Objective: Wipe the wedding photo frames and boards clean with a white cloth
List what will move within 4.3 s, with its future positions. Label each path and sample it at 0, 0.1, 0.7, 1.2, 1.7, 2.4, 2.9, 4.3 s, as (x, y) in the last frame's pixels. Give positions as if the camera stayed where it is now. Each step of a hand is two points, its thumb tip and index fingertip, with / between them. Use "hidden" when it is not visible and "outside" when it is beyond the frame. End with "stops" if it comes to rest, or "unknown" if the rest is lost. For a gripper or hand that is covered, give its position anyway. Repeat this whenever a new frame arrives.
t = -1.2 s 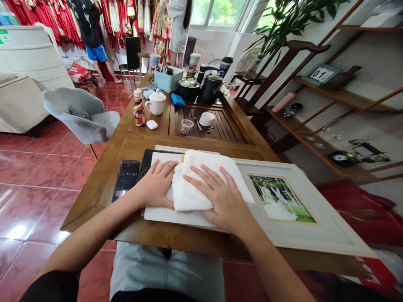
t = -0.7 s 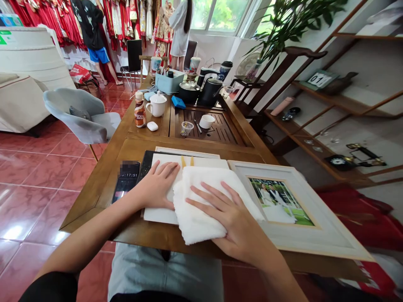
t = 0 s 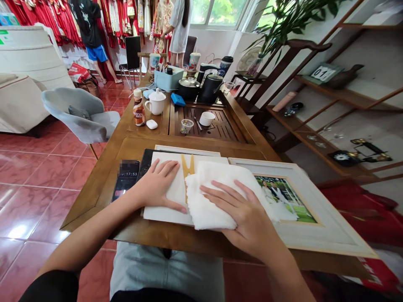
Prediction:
folded white cloth: (225, 195) (234, 192) (203, 195) (230, 190) (204, 202) (226, 193) (209, 194) (220, 187)
left hand: (187, 209)/(181, 166) (189, 209)/(181, 166) (177, 198)/(182, 171) (188, 209)/(181, 166) (177, 199)/(182, 171) (187, 208)/(180, 166) (177, 203)/(181, 168) (185, 208)/(181, 166)
right hand: (219, 217)/(200, 198) (225, 216)/(206, 196) (195, 220)/(172, 198) (220, 215)/(202, 194) (200, 228)/(175, 204) (213, 217)/(198, 196) (199, 216)/(181, 196) (208, 210)/(192, 190)

